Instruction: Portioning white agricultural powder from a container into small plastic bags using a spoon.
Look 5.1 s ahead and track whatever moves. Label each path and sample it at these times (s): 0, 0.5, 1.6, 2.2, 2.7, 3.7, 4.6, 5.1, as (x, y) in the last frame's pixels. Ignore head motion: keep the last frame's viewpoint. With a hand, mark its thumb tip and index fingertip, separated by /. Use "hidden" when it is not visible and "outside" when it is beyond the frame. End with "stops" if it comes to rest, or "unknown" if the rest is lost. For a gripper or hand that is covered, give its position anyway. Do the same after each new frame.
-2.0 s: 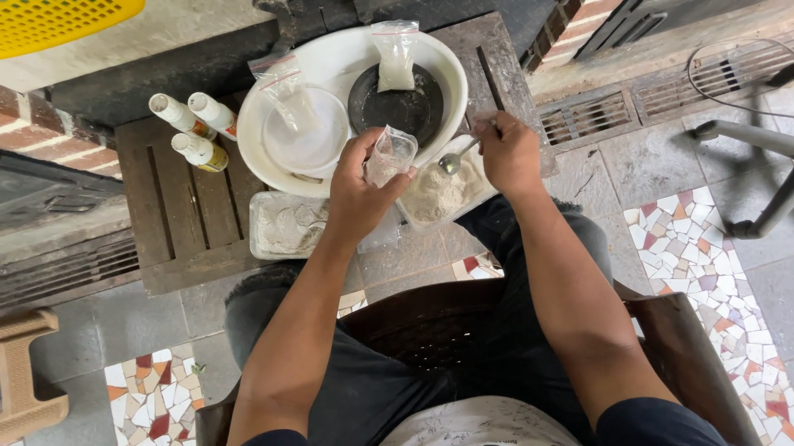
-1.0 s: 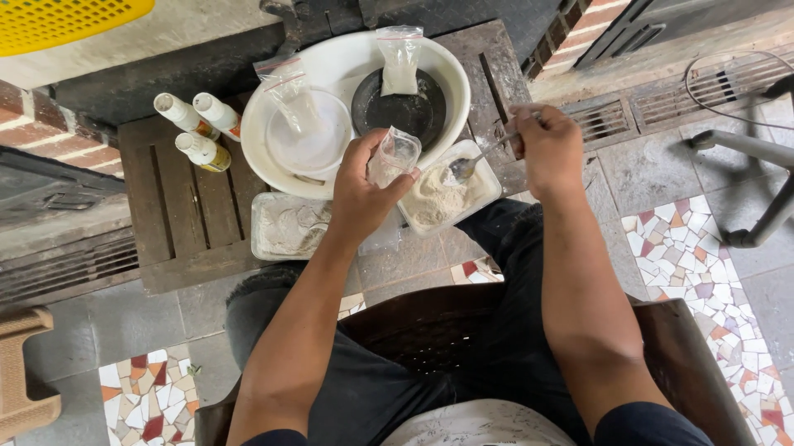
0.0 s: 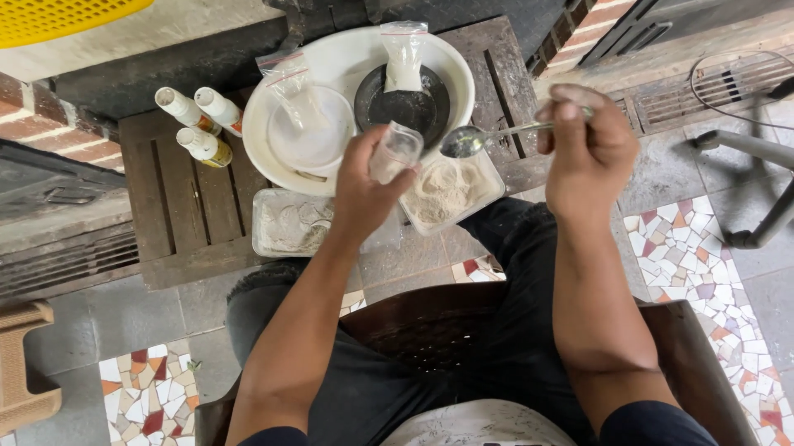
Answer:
small clear zip bag of powder: (396, 154) (387, 151) (394, 156) (393, 156) (394, 155) (393, 155) (418, 173) (392, 152)
metal spoon: (502, 133) (452, 162) (474, 151) (464, 157) (475, 151) (476, 151) (477, 149) (490, 137)
left hand: (420, 174)/(396, 137) (412, 166)/(380, 126) (416, 171)/(387, 130) (414, 172)/(387, 132) (415, 172)/(387, 131) (415, 173)/(387, 130) (438, 192)/(420, 150) (414, 166)/(383, 132)
right hand: (570, 102)/(551, 92) (467, 137)/(459, 149) (486, 131)/(477, 138) (480, 129)/(471, 142) (497, 125)/(485, 129) (497, 123)/(487, 124) (512, 121)/(501, 129) (530, 114)/(517, 111)

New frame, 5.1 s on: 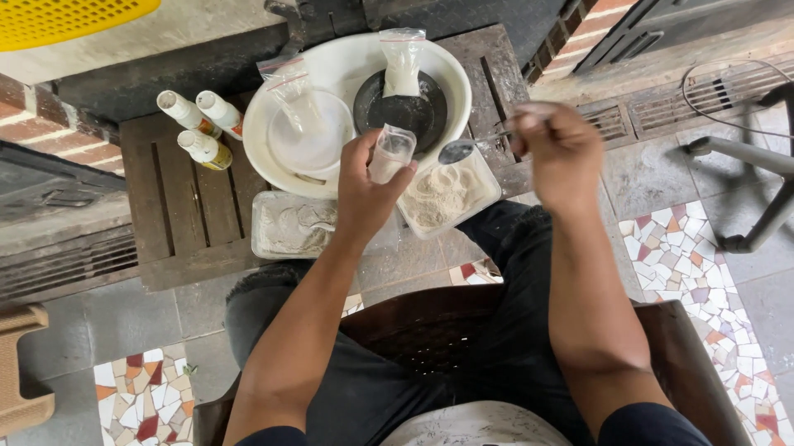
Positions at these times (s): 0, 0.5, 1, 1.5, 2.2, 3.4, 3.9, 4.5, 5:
small clear zip bag of powder: (392, 154) (392, 155) (391, 156) (395, 158) (412, 149) (427, 153) (406, 178) (405, 174) (406, 169)
metal spoon: (488, 139) (456, 159) (468, 157) hidden hidden hidden (488, 148) (488, 148) (474, 155)
left hand: (413, 167)/(383, 134) (414, 169)/(382, 133) (414, 169)/(381, 131) (420, 171)/(388, 130) (434, 193)/(393, 137) (385, 162)/(396, 170) (433, 202)/(410, 145) (431, 191)/(406, 146) (427, 193)/(403, 146)
right hand: (526, 117)/(514, 114) (472, 142)/(464, 150) (488, 136)/(498, 133) (413, 163)/(413, 135) (423, 144)/(418, 150) (428, 138)/(439, 140) (407, 176)/(416, 175) (407, 182)/(409, 172) (504, 121)/(497, 118)

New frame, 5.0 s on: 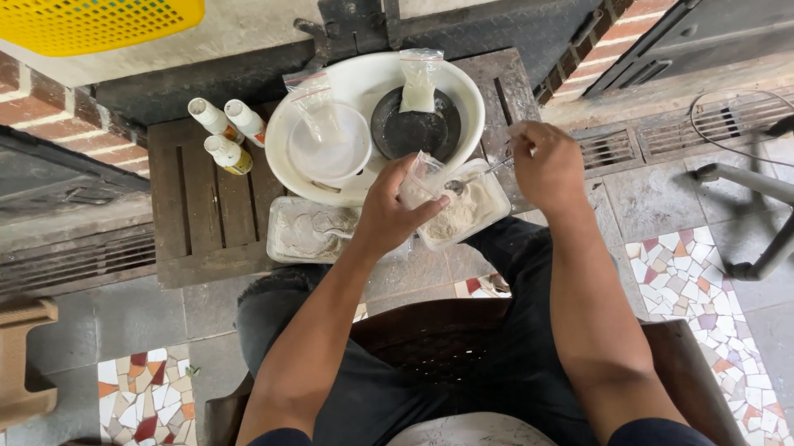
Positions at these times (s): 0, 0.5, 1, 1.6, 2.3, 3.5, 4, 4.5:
small clear zip bag of powder: (422, 181) (414, 176) (412, 169) stops
metal spoon: (486, 171) (482, 173) (466, 179) (464, 179) (460, 182) stops
left hand: (441, 205)/(420, 159) (435, 198)/(412, 155) (436, 191)/(406, 149) (433, 190)/(406, 153) stops
right hand: (517, 140)/(510, 137) (502, 164)/(514, 153) (473, 166)/(474, 169) (461, 163)/(457, 171) (461, 166)/(457, 170) (455, 176)/(454, 170) (456, 172)/(458, 166) (457, 170)/(460, 166)

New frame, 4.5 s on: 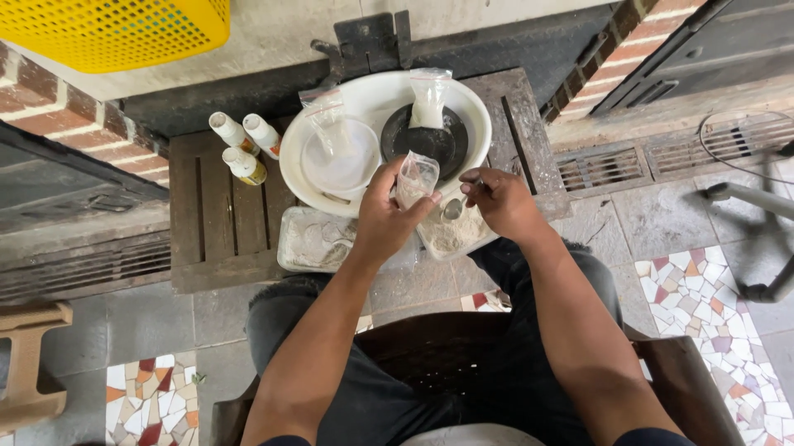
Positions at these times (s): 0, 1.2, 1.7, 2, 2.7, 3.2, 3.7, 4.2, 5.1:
metal spoon: (465, 197) (487, 185) (486, 185) (489, 186) (478, 192) (483, 186) (481, 187) (502, 185) (516, 170)
left hand: (436, 200)/(412, 162) (433, 193)/(410, 156) (432, 192)/(406, 156) (432, 192)/(406, 157) (432, 193)/(405, 160) (433, 194)/(406, 160) (433, 195)/(408, 158) (438, 201)/(414, 164) (448, 205)/(432, 172)
right hand: (464, 184)/(467, 180) (493, 168)/(489, 175) (498, 166)/(491, 173) (503, 165)/(497, 167) (485, 171)/(481, 173) (493, 167)/(490, 172) (495, 166)/(489, 174) (528, 154)/(517, 155) (563, 160)/(553, 156)

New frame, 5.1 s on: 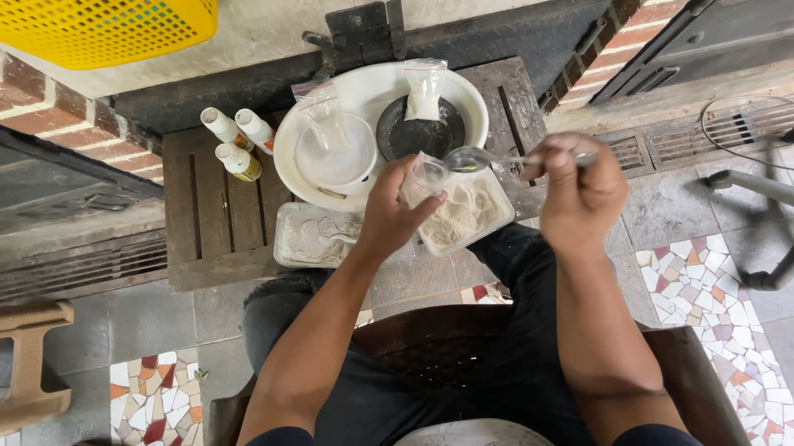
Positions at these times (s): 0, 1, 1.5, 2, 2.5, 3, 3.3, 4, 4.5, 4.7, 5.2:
small clear zip bag of powder: (423, 181) (409, 175) (409, 175) (411, 176) (436, 190) (403, 167) stops
metal spoon: (511, 160) (473, 185) (470, 183) (494, 177) (511, 165) (512, 163) (459, 188) (463, 193) (466, 190) (466, 187) (470, 186)
left hand: (443, 197)/(427, 164) (429, 191)/(406, 154) (431, 191)/(407, 154) (431, 192)/(408, 155) (451, 209)/(433, 170) (427, 185)/(400, 149) stops
right hand: (559, 149)/(549, 145) (488, 161)/(480, 171) (487, 163)/(478, 174) (524, 147)/(511, 150) (552, 141)/(541, 140) (553, 136)/(538, 136) (478, 163)/(470, 171) (480, 166)/(472, 178) (482, 163)/(474, 174) (484, 161)/(475, 172) (488, 164)/(482, 168)

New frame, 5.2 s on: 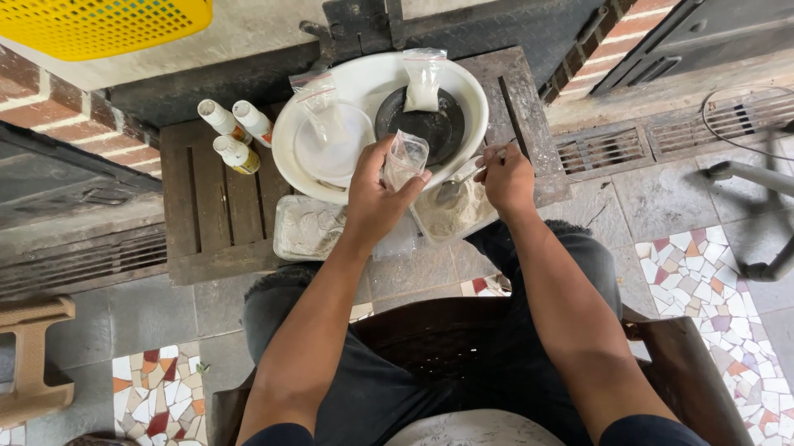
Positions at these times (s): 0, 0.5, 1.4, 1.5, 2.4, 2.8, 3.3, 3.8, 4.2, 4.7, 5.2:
small clear zip bag of powder: (406, 161) (405, 160) (435, 178) (436, 182) (401, 156) (405, 158) stops
metal spoon: (471, 176) (470, 176) (522, 150) (508, 152) (458, 181) (473, 175) (471, 172) (482, 168) (468, 174) (474, 181) (467, 187)
left hand: (428, 178)/(398, 139) (429, 177)/(399, 138) (451, 196)/(434, 157) (455, 199)/(436, 160) (427, 173)/(395, 135) (428, 173)/(398, 137) stops
right hand: (490, 154)/(483, 158) (486, 154)/(479, 161) (581, 115)/(566, 117) (553, 128)/(545, 131) (469, 157)/(461, 164) (494, 151)/(483, 160) (490, 149)/(484, 160) (497, 146)/(491, 156) (484, 152)/(476, 164) (486, 153)/(479, 165) (480, 160)/(469, 163)

